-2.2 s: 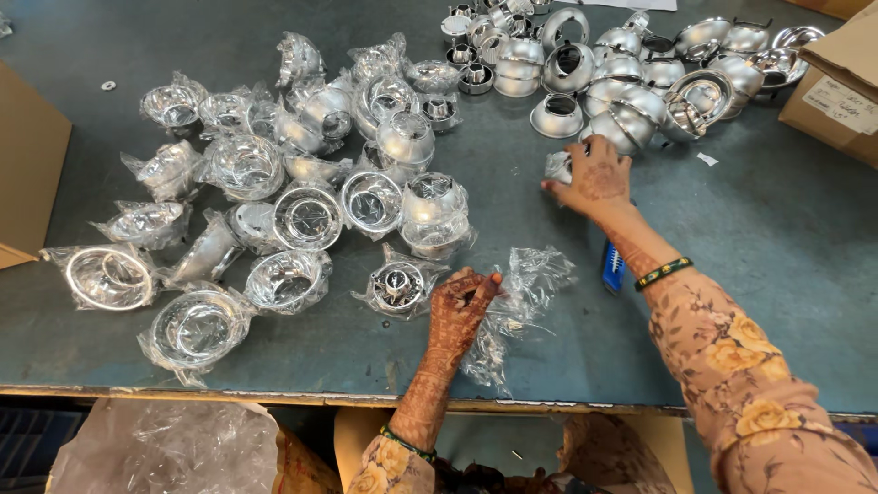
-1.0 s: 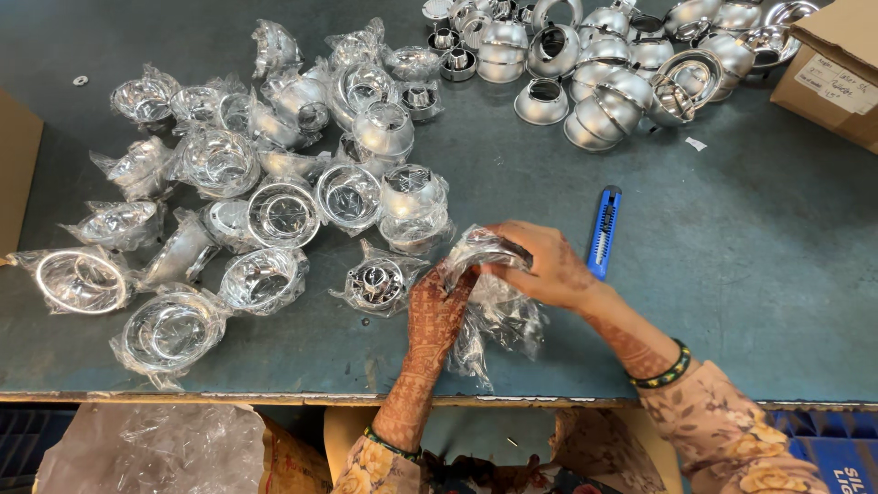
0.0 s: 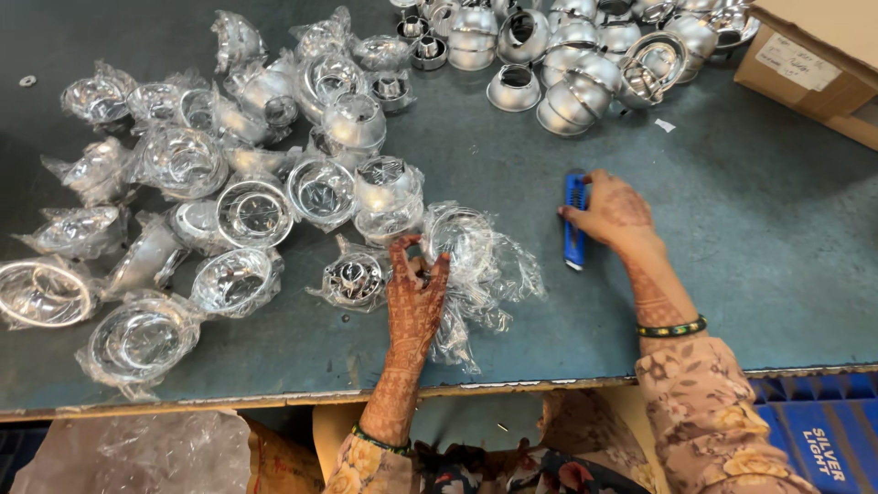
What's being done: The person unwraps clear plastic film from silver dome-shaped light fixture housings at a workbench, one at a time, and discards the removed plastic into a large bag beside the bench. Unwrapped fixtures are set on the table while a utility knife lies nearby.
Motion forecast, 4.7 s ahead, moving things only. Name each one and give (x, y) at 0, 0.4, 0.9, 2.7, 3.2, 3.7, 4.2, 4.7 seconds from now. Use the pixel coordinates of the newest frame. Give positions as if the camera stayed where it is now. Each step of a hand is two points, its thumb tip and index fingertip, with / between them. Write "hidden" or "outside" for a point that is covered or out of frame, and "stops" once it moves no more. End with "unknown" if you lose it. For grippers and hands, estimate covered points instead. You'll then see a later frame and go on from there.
silver dome fixture housing: (458, 242) (460, 238) (460, 236) (495, 221) (500, 217) (505, 213) (495, 210) (497, 223)
blue utility knife: (575, 220) (549, 184) (501, 215) (547, 189) stops
left hand: (445, 259)/(417, 237) (451, 252)/(425, 238) (445, 253)/(422, 237) (461, 215)/(441, 203) unknown
right hand: (560, 214)/(589, 179) (550, 190)/(556, 165) (507, 222)/(509, 202) (512, 212)/(510, 201) unknown

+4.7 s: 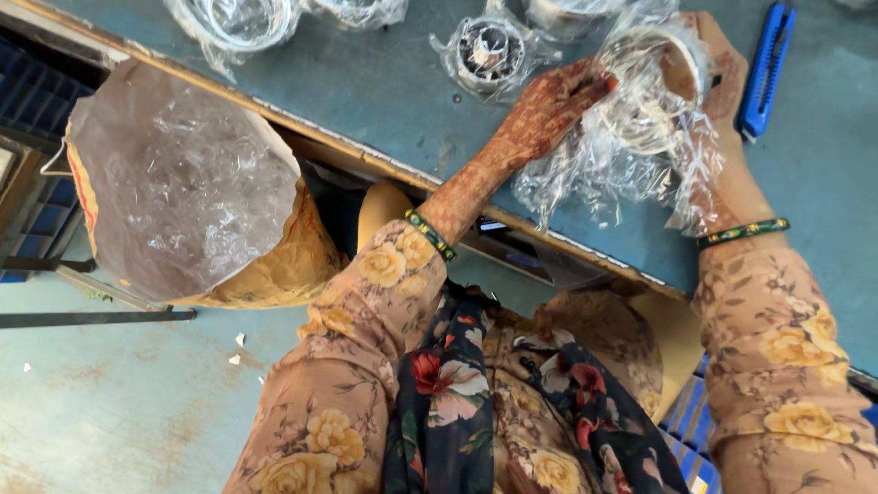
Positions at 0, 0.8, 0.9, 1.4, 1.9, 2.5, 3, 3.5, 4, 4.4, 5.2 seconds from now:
silver dome fixture housing: (653, 85) (616, 74) (616, 84) (685, 27) outside outside hidden hidden hidden hidden hidden
bunch of crumpled clear plastic film: (597, 172) (597, 172) (597, 172) (595, 129) (613, 134) (645, 121) (405, 108) (243, 181) (298, 217) (306, 213) hidden
large yellow sack with white lining: (192, 185) (192, 185) (192, 185) (192, 185) (192, 185) (192, 185) (192, 185) (192, 185) (247, 191) (257, 196) (208, 186)
left hand: (600, 88)/(609, 63) (574, 91)/(551, 64) (566, 100)/(548, 79) (535, 79)/(527, 76) (569, 98)/(552, 98) (598, 97)/(582, 82) (340, 100)/(333, 93) (293, 209)/(284, 197) (345, 242)/(341, 224) (352, 234)/(356, 218) (311, 221)/(277, 176)
right hand: (665, 44)/(664, 38) (668, 106)/(650, 20) (674, 103)/(650, 23) (667, 66)/(701, 13) outside outside (542, 316)/(539, 296) (493, 231)/(507, 191) (517, 234)/(531, 206) (559, 284)/(559, 262) (509, 273)/(507, 260)

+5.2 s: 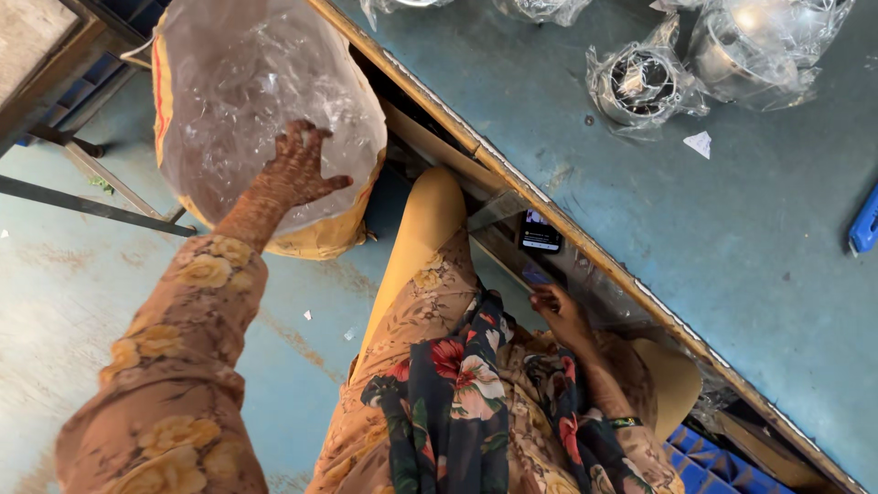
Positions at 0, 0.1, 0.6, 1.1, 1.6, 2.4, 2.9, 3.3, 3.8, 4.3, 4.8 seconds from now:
large yellow sack with white lining: (268, 121) (268, 121) (268, 121) (281, 140) (303, 173) (259, 173) (260, 162) (307, 160) (327, 157) (324, 175) (324, 175)
left hand: (351, 186)/(329, 129) (349, 185)/(327, 118) (311, 148)/(319, 51) (323, 254)/(352, 195) (348, 307)/(371, 274) (369, 270)/(370, 266) (382, 263)/(375, 254) (354, 278)/(350, 276) (345, 134)/(343, 111) (414, 137)/(422, 112) (587, 132)/(598, 79)
right hand: (528, 297)/(529, 283) (532, 299)/(532, 286) (445, 269)/(442, 250) (396, 273)/(384, 215) (396, 250)/(392, 241) (386, 260)/(386, 256) (401, 262)/(397, 258) (413, 246)/(418, 251) (413, 240)/(413, 225) (512, 269)/(531, 249) (507, 265)/(525, 237)

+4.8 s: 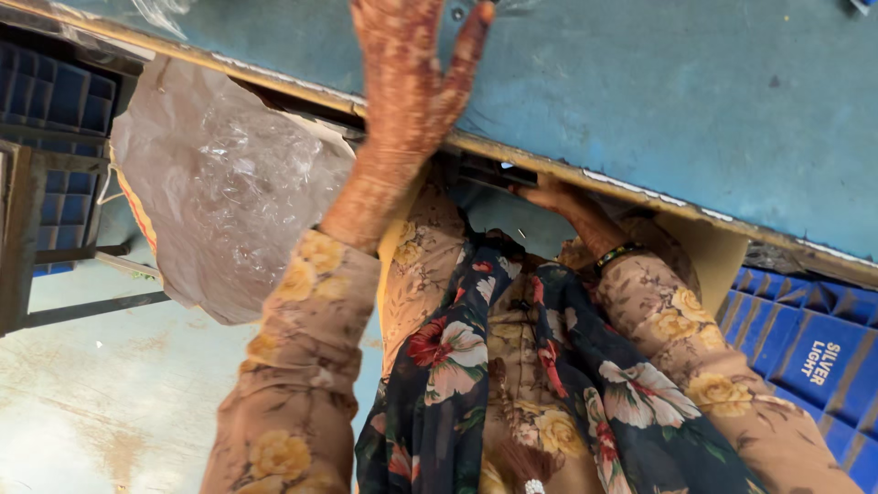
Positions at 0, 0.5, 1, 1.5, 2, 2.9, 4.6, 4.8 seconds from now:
silver dome fixture housing: hidden hidden hidden hidden outside (674, 10) outside outside
clear plastic wrapper: hidden hidden hidden hidden hidden (681, 7) outside outside
left hand: (485, 13)/outside (495, 23)/outside (470, 23)/outside outside outside (638, 36)/outside outside outside
right hand: (504, 189)/(513, 153) (499, 178)/(508, 153) (547, 191)/(543, 188) (524, 206)/(523, 193) (522, 213)/(525, 200) (766, 63)/(764, 39) unknown

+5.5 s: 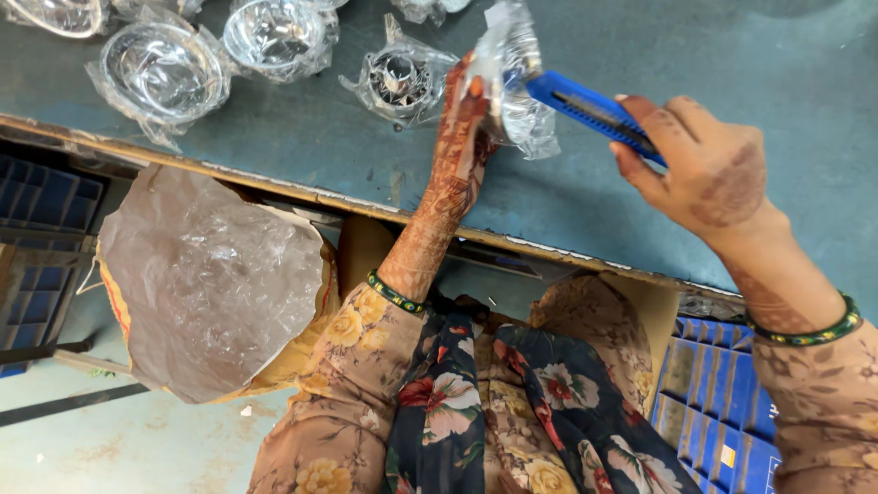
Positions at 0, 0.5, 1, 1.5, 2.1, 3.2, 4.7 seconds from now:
silver dome fixture housing: (514, 80) (525, 92) (538, 92) (561, 108) (560, 121) (550, 155) (524, 144)
blue utility knife: (601, 117) (577, 134) (558, 132) (508, 93) (669, 102) (713, 89) (713, 89)
clear plastic wrapper: (517, 82) (525, 93) (538, 90) (562, 105) (561, 123) (557, 153) (542, 153)
left hand: (482, 87)/(475, 54) (519, 116)/(472, 46) (542, 141)/(497, 51) (546, 164)/(512, 63) (553, 148)/(531, 75) (526, 155)/(529, 116) (477, 111)/(472, 97)
right hand: (619, 143)/(626, 102) (576, 153)/(585, 119) (572, 149)/(563, 141) (561, 150)/(567, 126) (668, 123)/(688, 100) (598, 122)/(580, 106) (552, 166)/(542, 95)

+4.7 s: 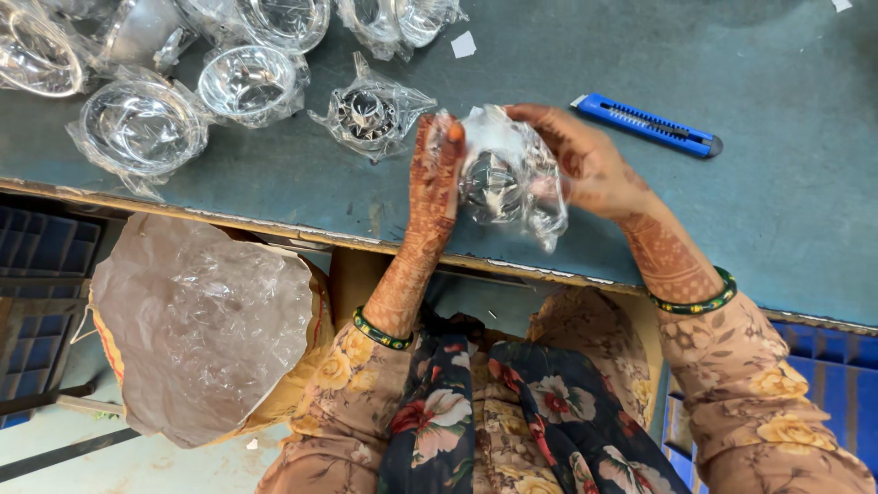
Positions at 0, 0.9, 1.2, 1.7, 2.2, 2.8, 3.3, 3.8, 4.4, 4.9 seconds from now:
silver dome fixture housing: (501, 165) (660, 26) stops
silver dome fixture housing: hidden outside outside outside (516, 109) (516, 108) (513, 102) (525, 95) (542, 80) (558, 99)
blue utility knife: (648, 125) (648, 125) (648, 125) (648, 125) (648, 125) (586, 90) (540, 83) (619, 83) (661, 85) (661, 85)
clear plastic wrapper: (514, 176) (550, 161) (529, 150) (516, 175) (519, 200) stops
left hand: (454, 135)/(449, 121) (498, 160)/(481, 152) (483, 157)/(473, 138) (459, 161)/(466, 138) (497, 148)/(480, 110) (501, 143)/(478, 101) (505, 143)/(481, 95) (511, 140)/(487, 95) (471, 149)/(478, 128) (496, 126)/(480, 79)
right hand: (528, 185)/(512, 117) outside outside outside (590, 127)/(593, 89) (579, 118)/(574, 90) (565, 104)/(549, 91) (621, 96)/(623, 61) (523, 136)/(522, 75) (623, 86)/(564, 75)

